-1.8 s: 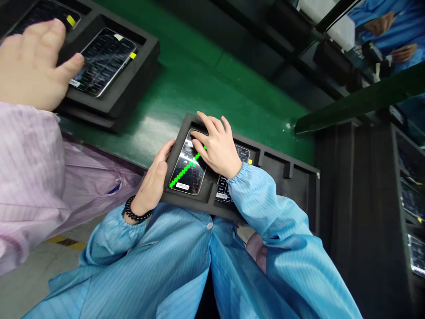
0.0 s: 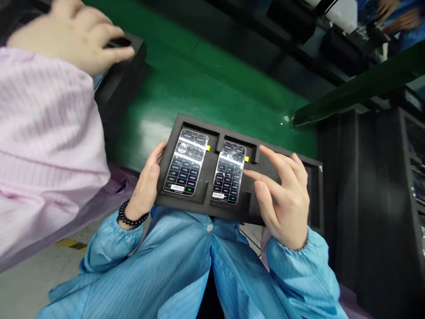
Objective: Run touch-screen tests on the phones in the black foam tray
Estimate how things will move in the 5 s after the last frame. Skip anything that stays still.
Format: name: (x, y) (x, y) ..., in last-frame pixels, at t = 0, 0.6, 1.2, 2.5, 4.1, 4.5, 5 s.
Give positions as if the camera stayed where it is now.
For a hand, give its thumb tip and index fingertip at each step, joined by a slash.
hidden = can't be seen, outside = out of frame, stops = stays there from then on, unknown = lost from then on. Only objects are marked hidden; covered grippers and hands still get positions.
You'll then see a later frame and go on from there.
black foam tray: (244, 175) (251, 185) stops
smartphone with yellow tab: (229, 173) (229, 173) (229, 173) (229, 173) (241, 182) (252, 218) (253, 232)
clear protective film with yellow tab: (229, 173) (229, 173) (229, 173) (229, 173) (241, 182) (252, 218) (253, 232)
left hand: (154, 164)/(163, 143) (196, 166)/(207, 144) (148, 203)/(170, 180) (161, 217)/(172, 184) (250, 180)/(241, 166) (248, 204)/(244, 189) (253, 222)/(248, 200)
right hand: (256, 180)/(242, 174) (250, 167)/(245, 156) (241, 212)/(231, 205) (221, 214)/(216, 193) (257, 183)/(254, 183) (286, 204)/(284, 209) (278, 281)/(281, 278)

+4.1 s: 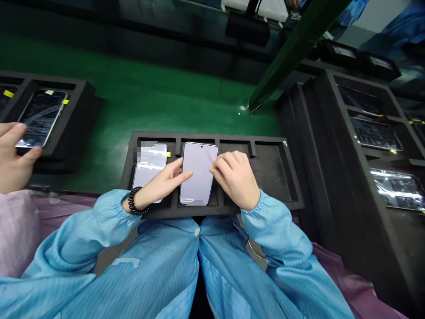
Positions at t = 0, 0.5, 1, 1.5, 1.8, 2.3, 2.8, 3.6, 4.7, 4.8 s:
smartphone with yellow tab: (150, 171) (150, 171) (150, 171) (150, 171) (150, 171) (150, 171) (150, 171) (150, 171) (162, 192) (184, 208)
smartphone with yellow tab: (198, 174) (205, 203) (208, 216) (212, 208) (218, 210) (217, 209) (215, 206) hidden (194, 175) (194, 175)
clear protective film with yellow tab: (198, 174) (205, 203) (208, 216) (212, 208) (201, 198) (190, 201) (185, 195) hidden (194, 175) (194, 175)
clear protective film with yellow tab: hidden hidden hidden hidden hidden hidden hidden hidden (162, 192) (184, 208)
left hand: (198, 169)/(199, 159) (195, 190)/(202, 180) (199, 205)/(205, 188) (204, 200)/(210, 186) (214, 196)/(219, 189) (208, 193)/(215, 190) (206, 190)/(213, 190) unknown
right hand: (209, 170)/(211, 171) (225, 180)/(231, 186) (215, 251)/(230, 250) (217, 214)/(227, 220) (226, 163)/(221, 180) (234, 157)/(214, 174) (208, 162)/(202, 167) (268, 170)/(258, 185) (229, 174)/(222, 183) (220, 179)/(217, 184)

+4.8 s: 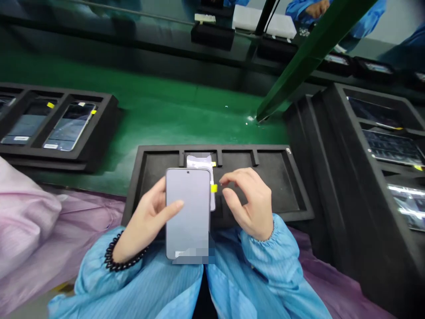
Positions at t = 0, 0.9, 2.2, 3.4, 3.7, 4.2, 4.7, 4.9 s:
smartphone with yellow tab: (188, 214) (200, 247) (210, 220) (216, 217) (213, 215) (156, 177) (159, 180) (159, 180)
clear protective film with yellow tab: (188, 214) (200, 245) (210, 220) (171, 203) (211, 213) (156, 177) hidden hidden
left hand: (185, 198)/(183, 178) (202, 231)/(202, 206) (211, 212)/(213, 193) (211, 196)/(215, 179) (207, 191)/(211, 178) (154, 164)/(153, 156) (137, 223)/(149, 207) (137, 226)/(147, 204)
right hand: (223, 187)/(221, 192) (205, 275)/(226, 272) (211, 209)/(220, 222) (220, 169)/(209, 169) (243, 163)/(221, 172) (262, 190)/(251, 203) (202, 219)/(196, 211) (198, 222)/(193, 208)

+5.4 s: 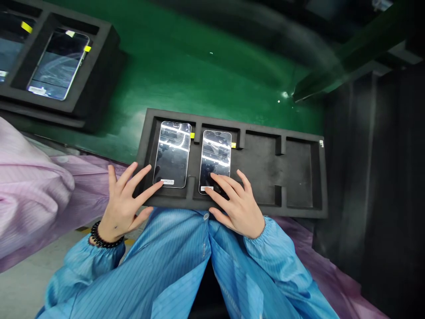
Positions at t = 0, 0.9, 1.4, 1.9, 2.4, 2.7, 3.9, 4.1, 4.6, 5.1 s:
black foam tray: (238, 166) (238, 166) (238, 166) (238, 166) (238, 166) (238, 166) (214, 96) (216, 94) (208, 97) (240, 85)
left hand: (150, 203)/(161, 181) (149, 203)/(157, 179) (148, 203)/(153, 178) (148, 203)/(155, 178) (155, 183)/(170, 157) (175, 174)/(183, 150) (182, 144)/(187, 125) (191, 145)/(206, 128) (203, 127)/(211, 122) (208, 107)/(221, 101)
right hand: (210, 207)/(205, 189) (210, 206)/(204, 186) (211, 206)/(204, 185) (214, 208)/(208, 185) (233, 176)/(228, 162) (230, 177)/(226, 160) (271, 143)/(295, 119) (283, 161)/(300, 138) (351, 263)/(360, 249) (294, 203)/(284, 193)

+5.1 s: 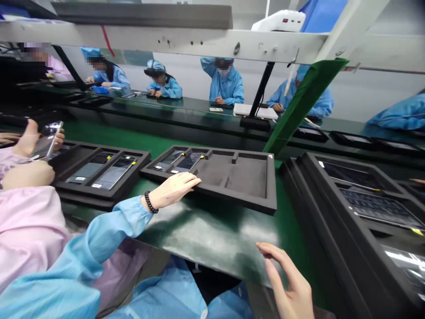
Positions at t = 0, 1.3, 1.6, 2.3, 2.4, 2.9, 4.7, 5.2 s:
black foam tray: (209, 173) (171, 125) (152, 137) hidden hidden hidden hidden hidden
black foam tray: (382, 226) (382, 226) (382, 226) (382, 226) (382, 226) (411, 251) (224, 217) (224, 217)
black foam tray: hidden hidden hidden hidden hidden hidden (388, 237) outside
black foam tray: hidden hidden hidden hidden hidden hidden (379, 275) (369, 246)
left hand: (191, 186)/(199, 182) (158, 135)/(162, 128) (161, 146)/(161, 139) (204, 151)/(202, 150) (240, 166)/(241, 165) (331, 224)/(344, 213) unknown
right hand: (266, 260)/(258, 251) (245, 233)/(240, 229) unknown

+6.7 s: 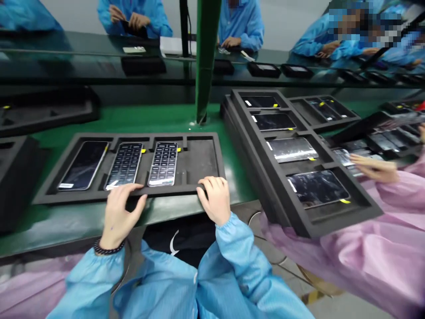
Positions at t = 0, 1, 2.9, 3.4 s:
black foam tray: (141, 166) (161, 189) hidden (162, 197)
left hand: (144, 195)/(141, 187) (117, 193)/(86, 175) unknown
right hand: (200, 187)/(198, 185) (238, 188)/(232, 199) (311, 186)/(304, 184) unknown

